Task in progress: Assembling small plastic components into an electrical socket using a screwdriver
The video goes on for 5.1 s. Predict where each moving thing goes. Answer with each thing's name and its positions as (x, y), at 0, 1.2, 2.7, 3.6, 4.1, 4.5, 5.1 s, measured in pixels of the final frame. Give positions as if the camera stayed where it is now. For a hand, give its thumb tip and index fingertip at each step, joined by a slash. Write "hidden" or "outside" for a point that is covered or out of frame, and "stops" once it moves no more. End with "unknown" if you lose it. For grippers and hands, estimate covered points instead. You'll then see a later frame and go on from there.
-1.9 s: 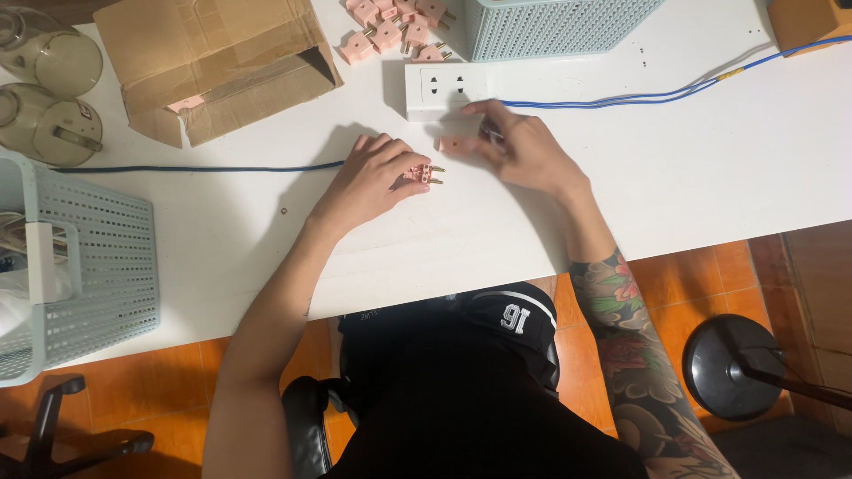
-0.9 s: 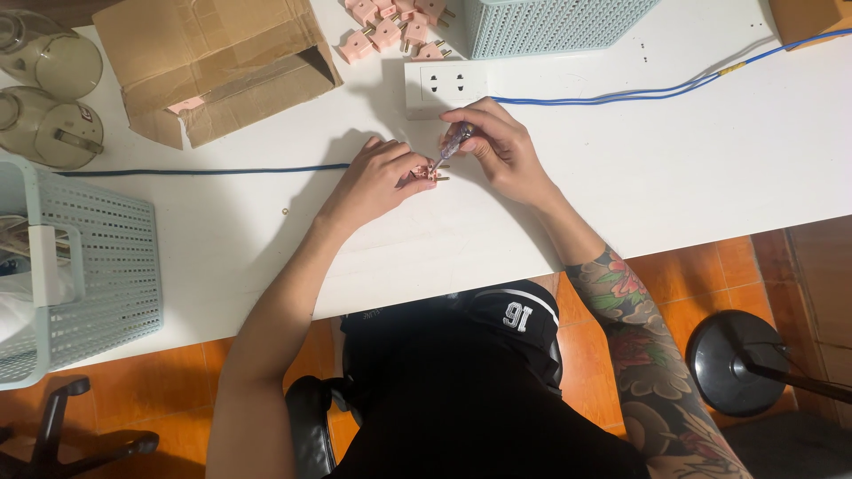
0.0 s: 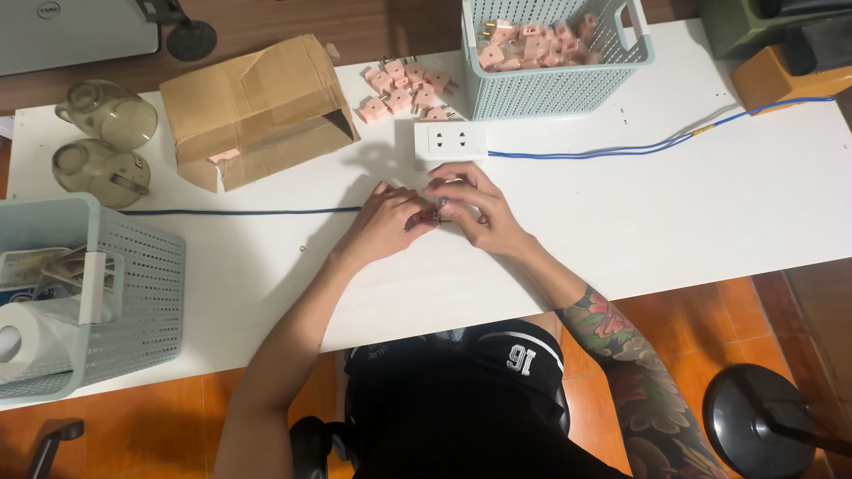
clear-handled screwdriver: (443, 205) (445, 193) (449, 183) (448, 182) (448, 181) (446, 184) (443, 188)
right hand: (440, 206)/(428, 190) (443, 198)/(433, 178) (443, 187)/(447, 161) (436, 191)/(449, 164) (435, 192)/(447, 165) (442, 188)/(441, 163) (445, 188)/(435, 171)

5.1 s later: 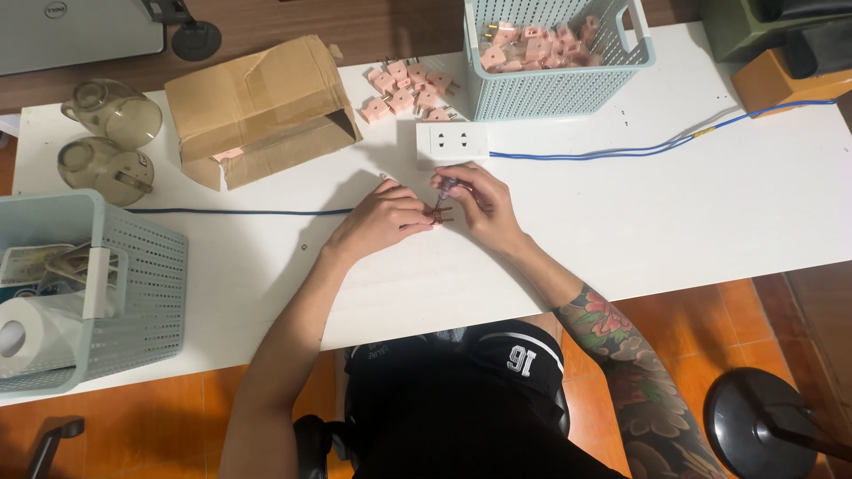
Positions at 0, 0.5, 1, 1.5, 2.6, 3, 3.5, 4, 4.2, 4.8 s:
clear-handled screwdriver: (445, 190) (444, 198) (446, 192) (445, 191) (487, 206) (487, 206) (489, 204) (485, 204) (484, 203) (494, 200)
left hand: (435, 228)/(429, 227) (431, 227)/(427, 225) (431, 226)/(430, 226) (431, 227)/(429, 226) (416, 214)/(429, 203) (415, 214)/(426, 206) (420, 227)/(427, 203) stops
right hand: (446, 190)/(436, 173) (443, 196)/(436, 185) (445, 192)/(437, 176) (446, 191)/(441, 174) (435, 226)/(441, 205) (436, 227)/(442, 207) (436, 224)/(445, 200) (434, 215)/(441, 207) (434, 215)/(442, 206) (446, 210)/(450, 202)

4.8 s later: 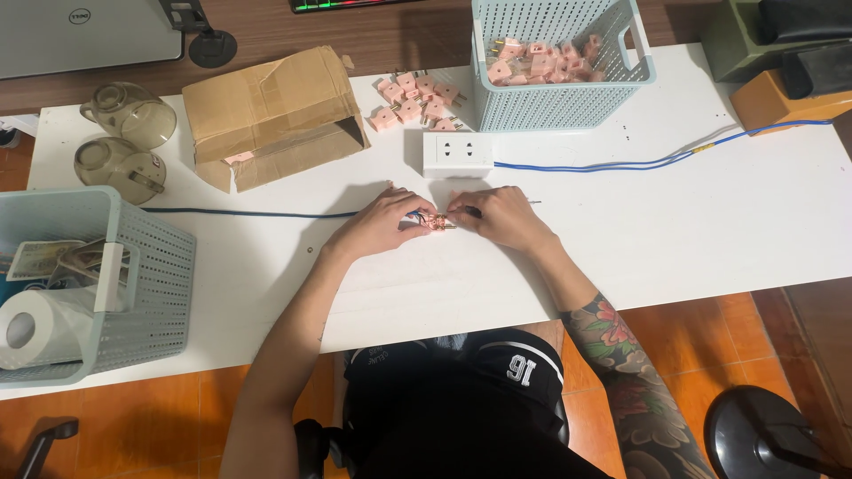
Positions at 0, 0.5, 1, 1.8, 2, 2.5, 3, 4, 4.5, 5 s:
left hand: (430, 233)/(433, 213) (429, 233)/(433, 219) (432, 235)/(434, 213) (429, 221)/(430, 214) (415, 216)/(418, 204) (429, 226)/(429, 217) (437, 223)/(434, 218) (431, 234)/(433, 216) (387, 190)/(395, 179) (400, 199)/(399, 182)
right hand: (451, 216)/(455, 209) (449, 216)/(455, 211) (450, 216)/(458, 212) (447, 220)/(452, 213) (446, 223)/(451, 216) (447, 223)/(451, 215) (448, 222)/(451, 216) (447, 223)/(446, 215) (448, 218)/(447, 208) (453, 203)/(453, 183)

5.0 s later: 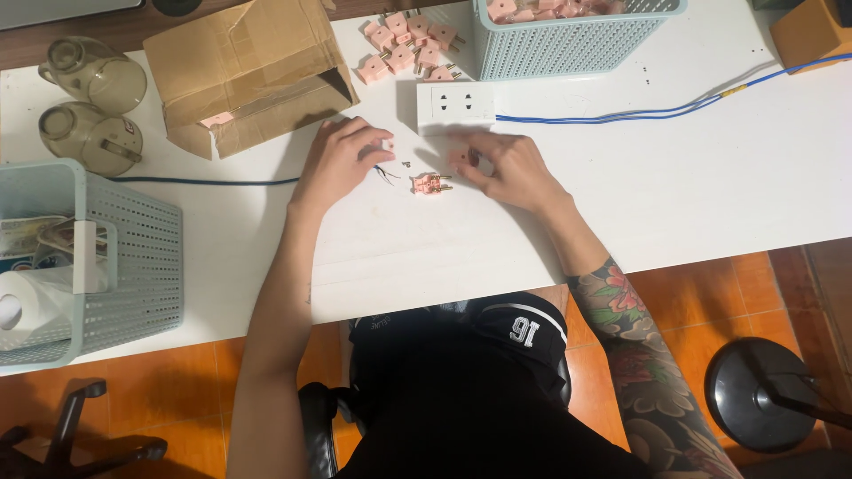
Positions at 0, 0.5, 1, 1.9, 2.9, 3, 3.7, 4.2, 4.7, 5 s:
clear-handled screwdriver: (486, 165) (493, 125) (467, 150) (455, 158) (441, 167) (439, 169) (441, 169) (447, 156) (490, 160) (479, 164)
left hand: (394, 160)/(393, 141) (435, 195)/(431, 178) (433, 197)/(428, 181) (432, 196)/(426, 185) (432, 195)/(421, 185) (432, 196)/(421, 186) (434, 195)/(425, 183) (438, 193)/(426, 183) (419, 204)/(412, 178) (415, 203)/(409, 180)
right hand: (450, 163)/(450, 141) (480, 133)/(478, 115) (459, 158)/(454, 133) (450, 163)/(443, 139) (432, 176)/(426, 155) (435, 172)/(421, 154) (438, 168)/(424, 147) (456, 154)/(450, 141) (456, 169)/(466, 151) (443, 176)/(449, 152)

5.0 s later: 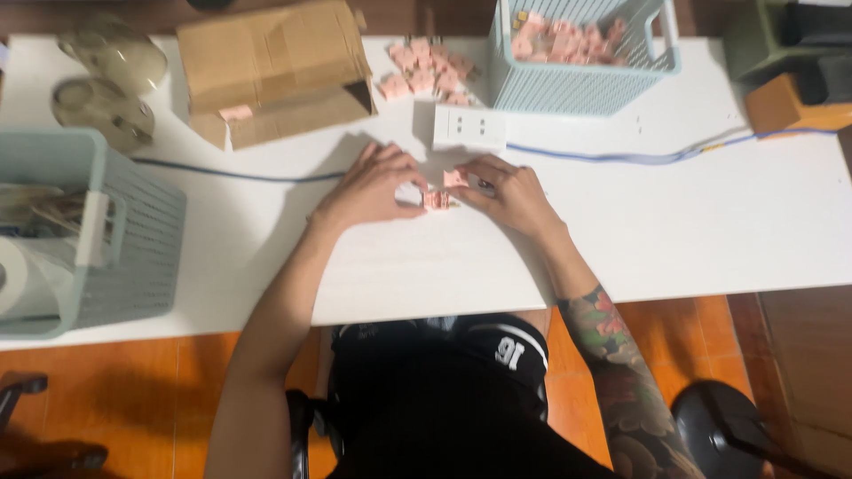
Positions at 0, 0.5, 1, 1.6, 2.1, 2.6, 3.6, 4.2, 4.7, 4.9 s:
pink plug base with metal prongs: (437, 200) (437, 201) (438, 201) (438, 190) (428, 156) (399, 120) (409, 125) (418, 132) (421, 144) (430, 157)
pink plug cover: (454, 178) (438, 196) (438, 198) (438, 186) (428, 153) (400, 117) (411, 124) (418, 131) (421, 141) (430, 155)
clear-handled screwdriver: (487, 185) (474, 200) (473, 201) (476, 193) (464, 170) (463, 181) (460, 189) (461, 190) (461, 180) (464, 168)
left hand: (422, 215)/(418, 193) (419, 212)/(411, 189) (419, 212)/(413, 189) (438, 198)/(435, 164) (424, 151)/(432, 135) (394, 126)/(395, 100) (404, 135)/(402, 109) (412, 143)/(409, 117) (420, 156)/(420, 133) (435, 169)/(436, 144)
right hand: (452, 192)/(460, 171) (437, 211)/(443, 189) (437, 211)/(442, 187) (436, 203)/(443, 178) (422, 168)/(428, 141) (433, 174)/(430, 166) (429, 188)/(431, 183) (432, 192)/(433, 188) (439, 175)/(440, 170) (442, 165)/(448, 159)

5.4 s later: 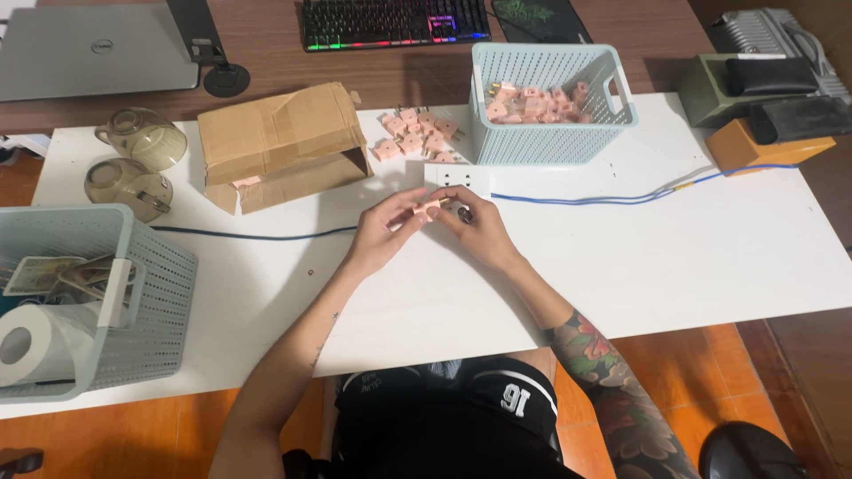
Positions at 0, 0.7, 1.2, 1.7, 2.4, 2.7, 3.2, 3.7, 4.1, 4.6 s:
pink plug base with metal prongs: (427, 209) (382, 171) (385, 171) (426, 198) (426, 193) (411, 185) (392, 170) stops
pink plug cover: (427, 206) (382, 171) (385, 171) (425, 197) (425, 193) (411, 185) (392, 170) stops
clear-handled screwdriver: (465, 214) (449, 236) (445, 234) (452, 216) (456, 212) (470, 189) (456, 192) (441, 198) (439, 193) (429, 193)
left hand: (425, 218)/(425, 191) (379, 184)/(375, 168) (379, 181)/(382, 168) (423, 207)/(430, 201) (426, 207)/(428, 200) (404, 190)/(410, 184) (387, 179)/(389, 169) (391, 182)/(389, 171) (391, 185)/(387, 171) (396, 191)/(388, 177)
right hand: (428, 213)/(431, 196) (416, 226)/(417, 217) (418, 229)/(414, 225) (432, 209)/(431, 205) (431, 205)/(438, 201) (454, 186)/(446, 176) (448, 200)/(455, 187) (440, 205)/(440, 194) (451, 202)/(443, 195) (441, 201)/(439, 195)

